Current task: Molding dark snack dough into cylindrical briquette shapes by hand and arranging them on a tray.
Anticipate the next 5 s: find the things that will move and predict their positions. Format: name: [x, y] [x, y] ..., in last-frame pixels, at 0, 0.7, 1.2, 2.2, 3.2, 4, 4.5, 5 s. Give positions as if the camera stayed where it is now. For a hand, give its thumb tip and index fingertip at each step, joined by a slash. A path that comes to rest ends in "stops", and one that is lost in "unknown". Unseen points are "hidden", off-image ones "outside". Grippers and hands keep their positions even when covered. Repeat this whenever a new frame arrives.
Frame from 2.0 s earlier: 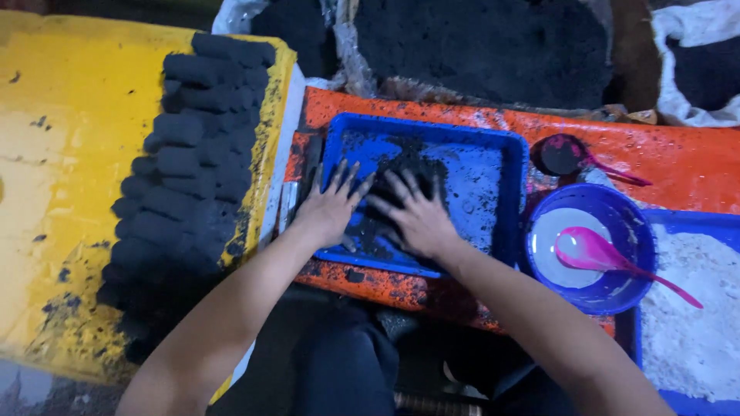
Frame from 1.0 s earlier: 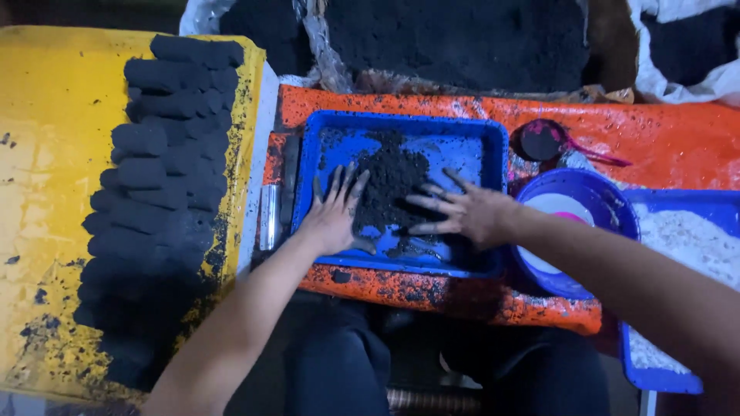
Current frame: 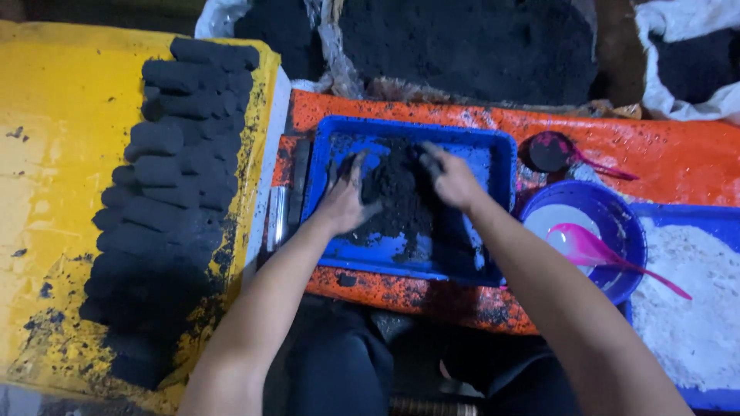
left hand: [390, 207]/[367, 153] [401, 235]/[384, 166] [394, 232]/[378, 164] [401, 234]/[383, 161] [403, 229]/[386, 157] [395, 188]/[397, 157] [399, 232]/[390, 162] [398, 230]/[391, 160]
right hand: [419, 163]/[417, 154] [403, 209]/[391, 188] [395, 214]/[392, 190] [397, 213]/[403, 188] [451, 183]/[448, 166] [415, 192]/[409, 175] [398, 205]/[395, 184] [409, 198]/[404, 182]

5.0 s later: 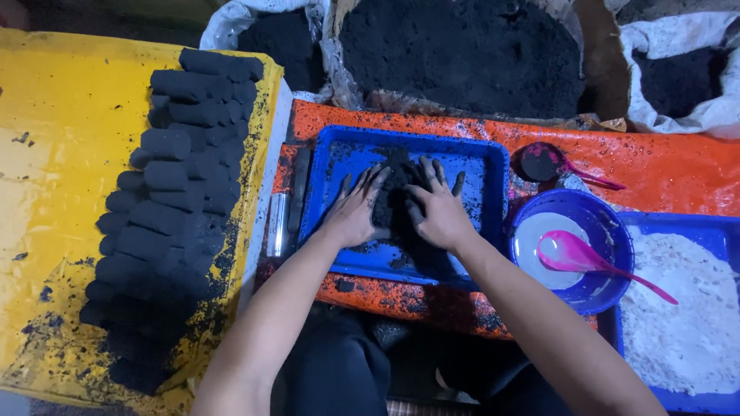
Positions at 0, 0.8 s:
right hand: [407, 206]/[403, 191] [389, 220]/[398, 201]

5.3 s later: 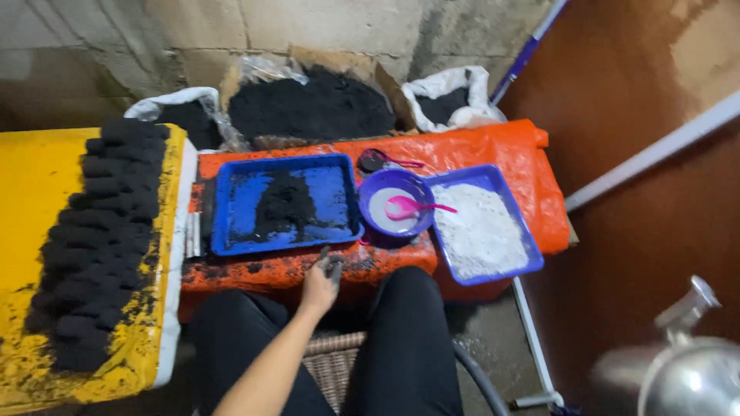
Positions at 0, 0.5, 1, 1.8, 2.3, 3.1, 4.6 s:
steel kettle with black handle: hidden hidden [307, 196] [380, 215] [334, 202] stops
left hand: [337, 265]/[340, 262] [351, 289]/[354, 278] [347, 281]/[351, 277] [345, 287]/[348, 284] [349, 290]/[348, 290] stops

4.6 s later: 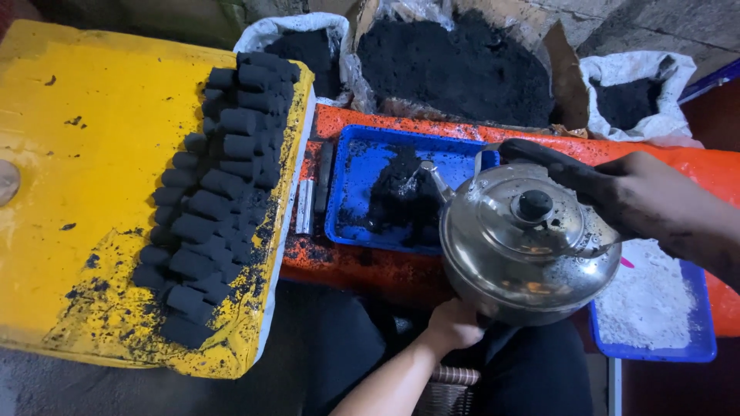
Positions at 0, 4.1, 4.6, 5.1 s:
left hand: [484, 325]/[475, 321] [458, 287]/[451, 263] [375, 233]/[363, 217] [389, 238]/[376, 195]

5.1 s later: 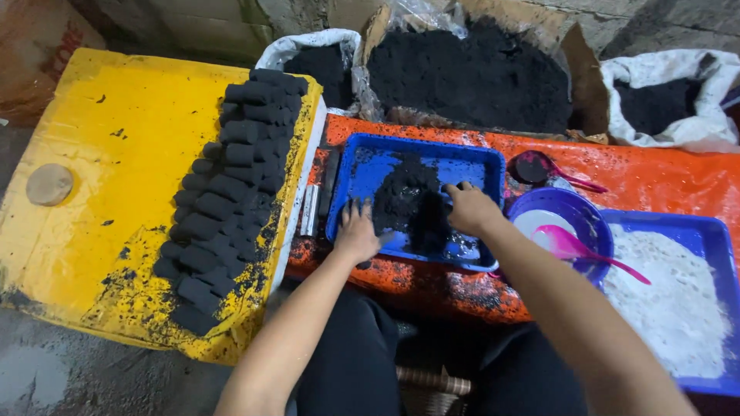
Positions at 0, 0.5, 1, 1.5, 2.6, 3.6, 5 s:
left hand: [381, 242]/[370, 199] [425, 228]/[397, 170] [417, 228]/[403, 176] [399, 213]/[409, 185] [389, 215]/[387, 177] [402, 199]/[396, 157] [397, 205]/[408, 172]
right hand: [449, 211]/[447, 191] [422, 169]/[424, 159] [418, 196]/[416, 178] [415, 213]/[415, 187] [427, 187]/[427, 177] [412, 203]/[403, 191] [429, 204]/[413, 188]

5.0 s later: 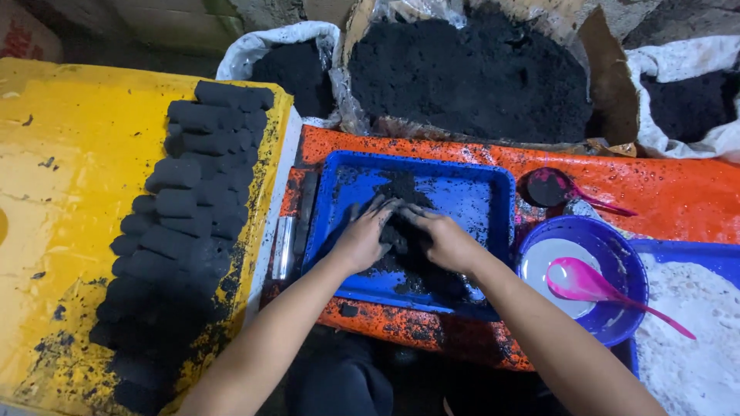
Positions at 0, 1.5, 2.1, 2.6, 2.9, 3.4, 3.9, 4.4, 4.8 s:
left hand: [384, 244]/[397, 203] [364, 259]/[366, 211] [385, 240]/[388, 199] [387, 261]/[385, 206] [395, 246]/[399, 209] [395, 262]/[389, 206] [386, 228]/[388, 221] [378, 229]/[383, 219] [381, 242]/[389, 202]
right hand: [424, 241]/[404, 220] [419, 221]/[406, 195] [418, 244]/[392, 223] [422, 262]/[407, 232] [406, 242]/[409, 227] [433, 253]/[425, 241] [406, 246]/[399, 214] [417, 252]/[404, 226] [424, 244]/[433, 217]

